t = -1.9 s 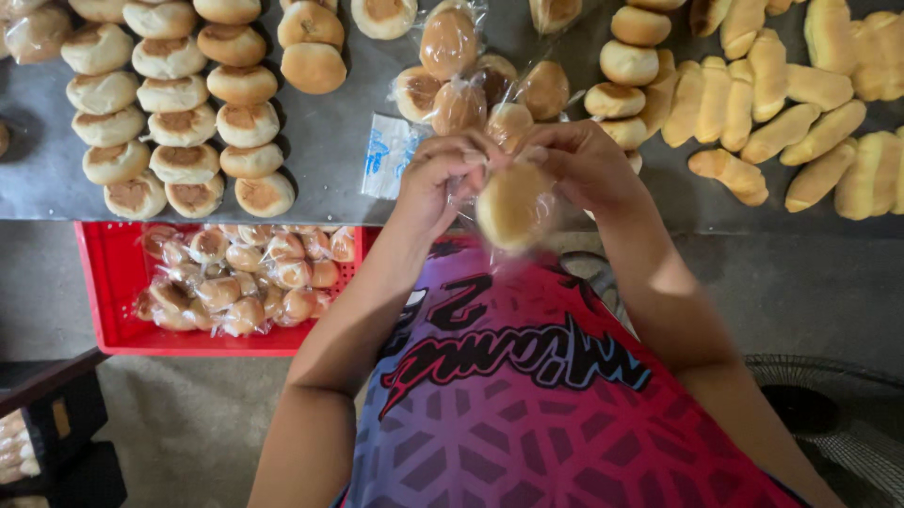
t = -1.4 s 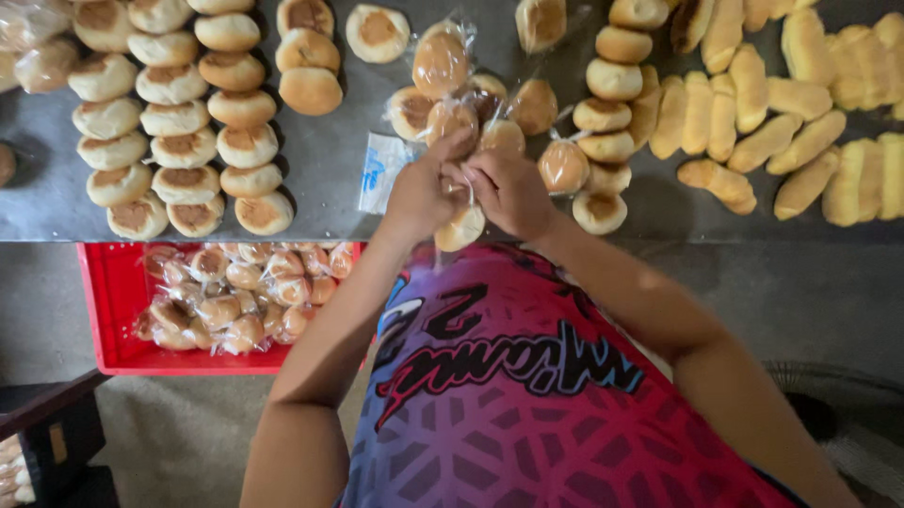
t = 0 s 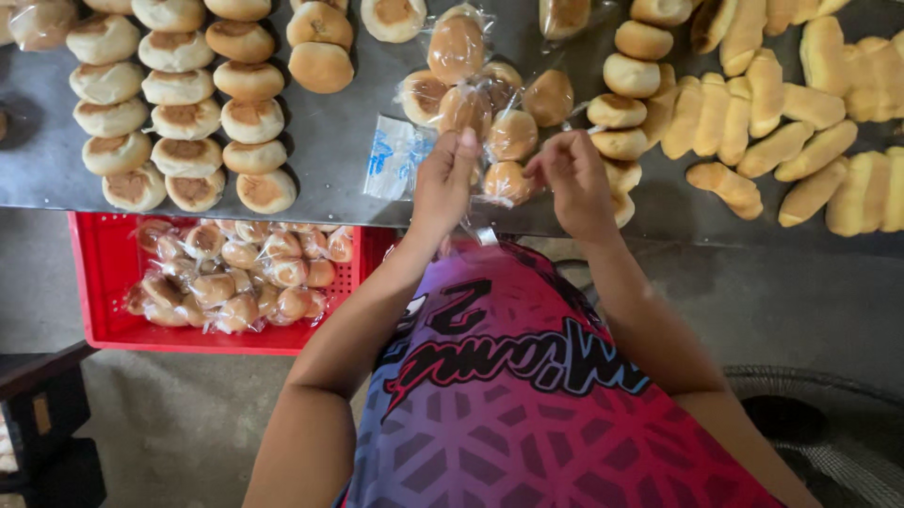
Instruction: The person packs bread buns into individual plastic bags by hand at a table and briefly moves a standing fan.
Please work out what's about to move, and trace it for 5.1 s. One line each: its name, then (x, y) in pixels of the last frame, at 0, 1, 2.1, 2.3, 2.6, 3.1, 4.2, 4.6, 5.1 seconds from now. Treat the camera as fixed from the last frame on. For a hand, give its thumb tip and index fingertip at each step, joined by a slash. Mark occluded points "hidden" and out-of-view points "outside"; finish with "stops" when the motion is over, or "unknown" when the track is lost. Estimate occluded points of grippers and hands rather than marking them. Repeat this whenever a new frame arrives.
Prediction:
round bun with browned centre: hidden hidden hidden outside outside (548, 119) (534, 83) (535, 210) (517, 193)
clear plastic bag: (480, 176) (530, 220) (452, 107) (453, 103) (499, 104) (543, 119) (537, 95) (536, 205) (522, 190)
left hand: (473, 139)/(475, 163) (500, 215)/(490, 214) (414, 143)/(412, 100) (412, 145)/(412, 99) (456, 135)/(464, 86) (525, 159)/(547, 93) (519, 155)/(516, 137) (524, 164)/(521, 177) (529, 156)/(525, 156)
right hand: (548, 151)/(544, 150) (569, 165)/(581, 141) outside outside outside (543, 160)/(550, 108) (567, 134)/(563, 130) (563, 171)/(560, 174) (561, 170)/(560, 171)

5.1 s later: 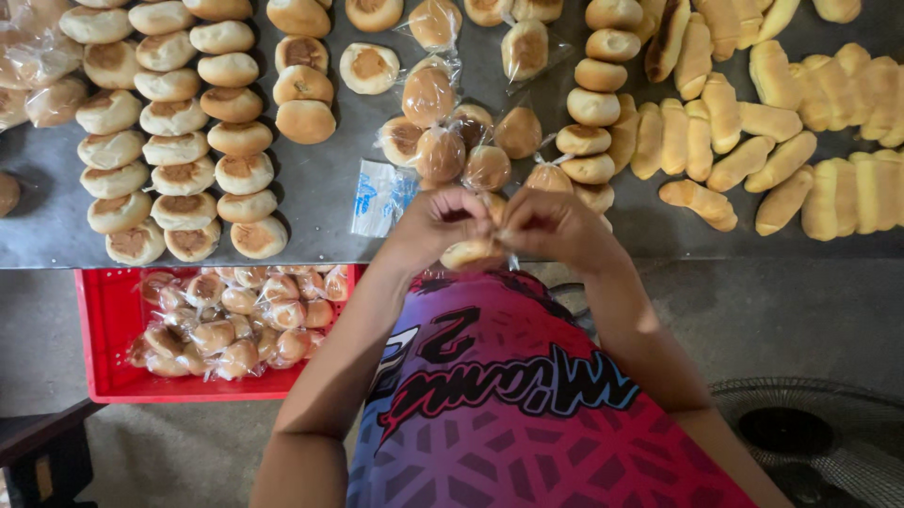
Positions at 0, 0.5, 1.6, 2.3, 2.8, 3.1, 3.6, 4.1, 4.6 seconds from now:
round bun with browned centre: (473, 254) (475, 231) hidden hidden hidden hidden hidden hidden hidden
blue and white packet of bags: (383, 199) (383, 199) (375, 197) (421, 201) (427, 198) (431, 207) (431, 209) (429, 215) (412, 226)
clear plastic bag: (477, 251) (475, 231) hidden hidden hidden hidden hidden hidden hidden
left hand: (482, 219)/(478, 219) (467, 229)/(480, 214) (410, 221)/(403, 204) (415, 241)/(416, 230) (418, 235)/(418, 231) (429, 235)/(420, 229) (425, 236)/(428, 226) (434, 241)/(419, 237) (420, 268)/(421, 262)
right hand: (511, 233)/(511, 232) (476, 212)/(473, 221) (447, 230)/(443, 207) (433, 223)/(422, 214) (440, 219)/(433, 206) (434, 230)/(428, 210) (440, 222)/(431, 211) (435, 222)/(431, 219) (402, 226)/(395, 220)

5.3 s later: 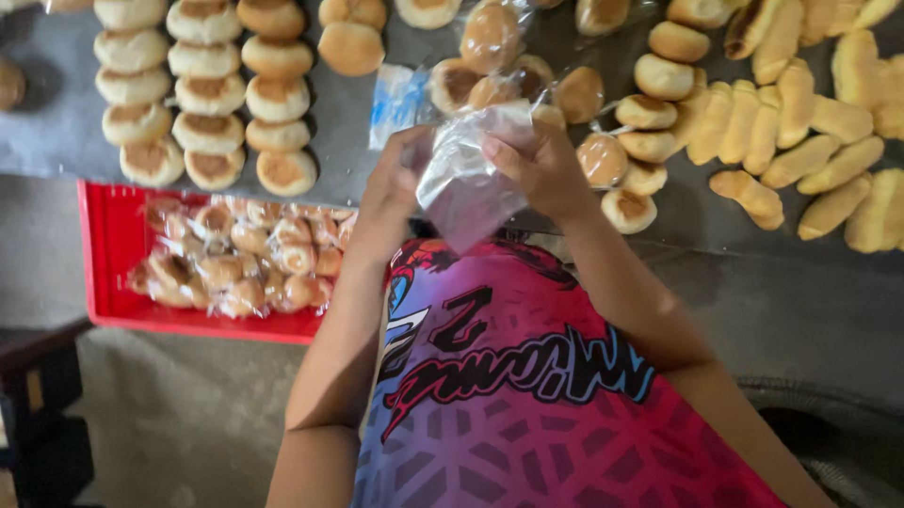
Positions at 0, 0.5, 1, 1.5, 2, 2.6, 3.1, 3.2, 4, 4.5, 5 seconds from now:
round bun with browned centre: (629, 210) (629, 210) (629, 210) (629, 210) (629, 210) (626, 201) (642, 211) (637, 200) (577, 251) (564, 215) (574, 240)
bunch of clear plastic bags: (473, 176) (523, 222) (536, 200) (527, 191) (464, 213) (413, 200) (429, 204) (443, 212) hidden hidden hidden
clear plastic bag: hidden hidden hidden hidden (516, 196) (518, 179) (539, 211) (549, 215) (564, 242) (555, 216) (561, 239)
left hand: (409, 162)/(436, 145) (543, 129)/(540, 164) (546, 105)/(535, 121) (477, 126)/(474, 89) (528, 190)/(513, 182) (489, 184)/(507, 154) (513, 214)/(542, 187) (525, 213)/(554, 184) (552, 238)/(551, 220) (557, 200)/(569, 194) (560, 198)/(562, 187)
right hand: (487, 145)/(474, 150) (533, 127)/(526, 146) (573, 109)/(565, 129) (546, 153)/(548, 141) (532, 181)/(526, 178) (607, 199)/(626, 185) (636, 226)/(663, 208) (612, 230)/(669, 202) (578, 226)/(600, 228) (594, 189)/(588, 188) (603, 223)/(601, 216)

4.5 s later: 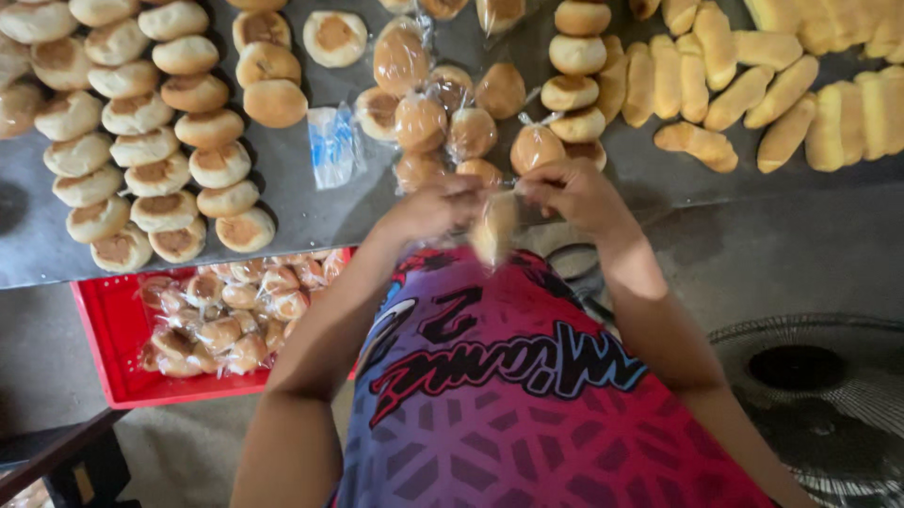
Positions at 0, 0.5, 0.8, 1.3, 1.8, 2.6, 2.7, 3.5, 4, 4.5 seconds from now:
round bun with browned centre: (494, 226) (497, 251) (483, 246) (501, 252) (461, 61) (444, 42) stops
bunch of clear plastic bags: hidden hidden (396, 236) (404, 250) (434, 226) (475, 261) (485, 229) (485, 229) (407, 233) (389, 243)
clear plastic bag: (494, 226) (493, 250) (483, 246) (495, 246) (461, 61) (444, 42) stops
left hand: (488, 212)/(501, 203) (488, 210)/(489, 198) (486, 220)/(492, 161) (491, 245)/(501, 223) (420, 170)/(435, 187) (488, 184)/(473, 190) (463, 176)/(444, 196) (458, 170)/(455, 155) (500, 214)/(499, 203) (474, 234)/(485, 220)
right hand: (525, 192)/(520, 192) (520, 228)/(520, 221) (491, 198)/(490, 190) (488, 206)/(493, 210) (470, 214)/(466, 176) (498, 180)/(498, 193) (518, 163)/(511, 179) (529, 215)/(509, 203) (496, 202)/(487, 197) (500, 226)/(508, 189)

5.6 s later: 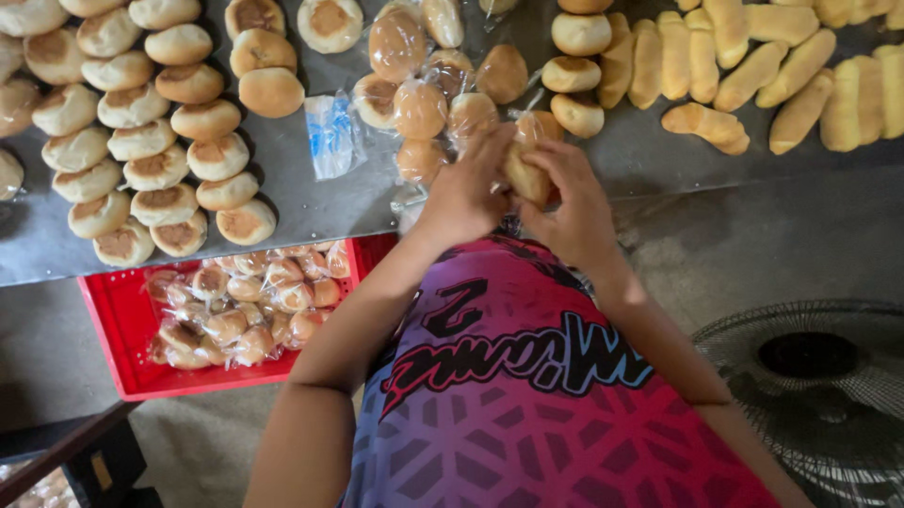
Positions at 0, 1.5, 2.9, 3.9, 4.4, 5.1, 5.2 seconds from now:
round bun with browned centre: (527, 172) (494, 229) (510, 148) (472, 20) stops
bunch of clear plastic bags: (410, 212) (457, 233) (462, 214) (460, 213) (487, 205) (360, 224) (349, 215)
clear plastic bag: hidden hidden hidden (508, 171) (500, 194) (468, 177) (453, 165)
left hand: (511, 206)/(510, 131) (476, 186)/(489, 200) (494, 202)/(480, 190) (446, 156)/(415, 166) (478, 179)/(466, 192) (439, 197)/(450, 168) (423, 186)/(432, 150)
right hand: (523, 198)/(536, 155) (545, 176)/(529, 179) (531, 119)/(523, 120) (554, 140)/(544, 146) (543, 118)/(564, 89) (502, 182)/(504, 159) (552, 154)/(544, 126)

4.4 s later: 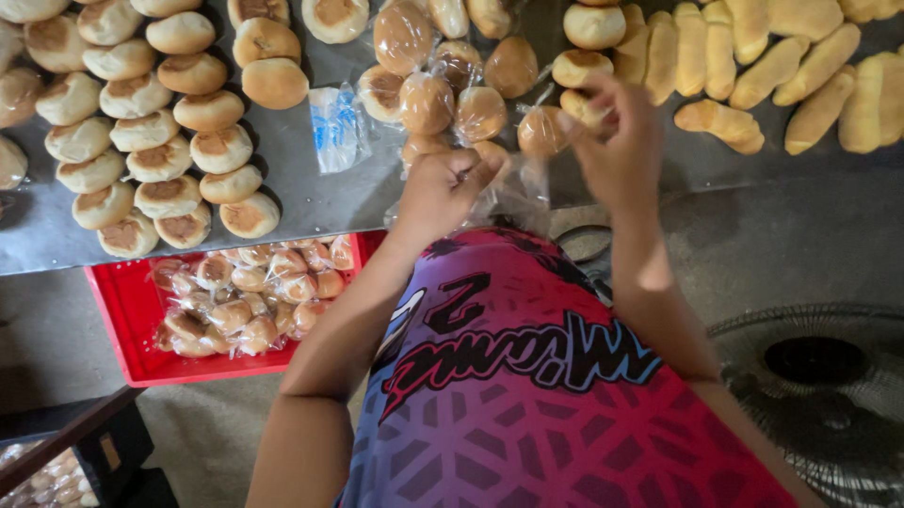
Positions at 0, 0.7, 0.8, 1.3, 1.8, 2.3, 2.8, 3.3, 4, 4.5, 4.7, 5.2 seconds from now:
round golden bun: (585, 106) (585, 106) (592, 109) (568, 147) (526, 145) (517, 168) (515, 236) (505, 223) (511, 225) (504, 201) (499, 202) (503, 241)
bunch of clear plastic bags: (501, 200) (373, 217) (363, 207) (417, 214) (411, 191) (407, 206) (453, 247) (457, 236) (461, 235) (390, 194) (402, 221) (383, 193)
clear plastic bag: (516, 190) (483, 171) (469, 160) (514, 183) (494, 136) (510, 162) (513, 226) (505, 221) (508, 223) (501, 198) (498, 198) (502, 239)
left hand: (494, 174)/(480, 187) (452, 191)/(465, 162) (437, 180)/(448, 143) (493, 186)/(513, 151) (503, 181)/(512, 106) (499, 198)/(511, 132) (495, 213)/(487, 195) (497, 193)/(519, 175) (494, 169)/(492, 179) (488, 202)/(484, 187) (483, 190)/(491, 166) (484, 222)/(497, 208)
right hand: (564, 114)/(587, 85) (517, 178)/(520, 155) (568, 151)/(562, 122) (569, 179)/(617, 142) (531, 177)/(541, 131) (509, 193)/(507, 147) (526, 197)/(543, 191) (539, 162)/(531, 164) (539, 194)/(534, 190) (505, 174)/(505, 173) (505, 178)/(502, 176) (513, 186)/(506, 194)

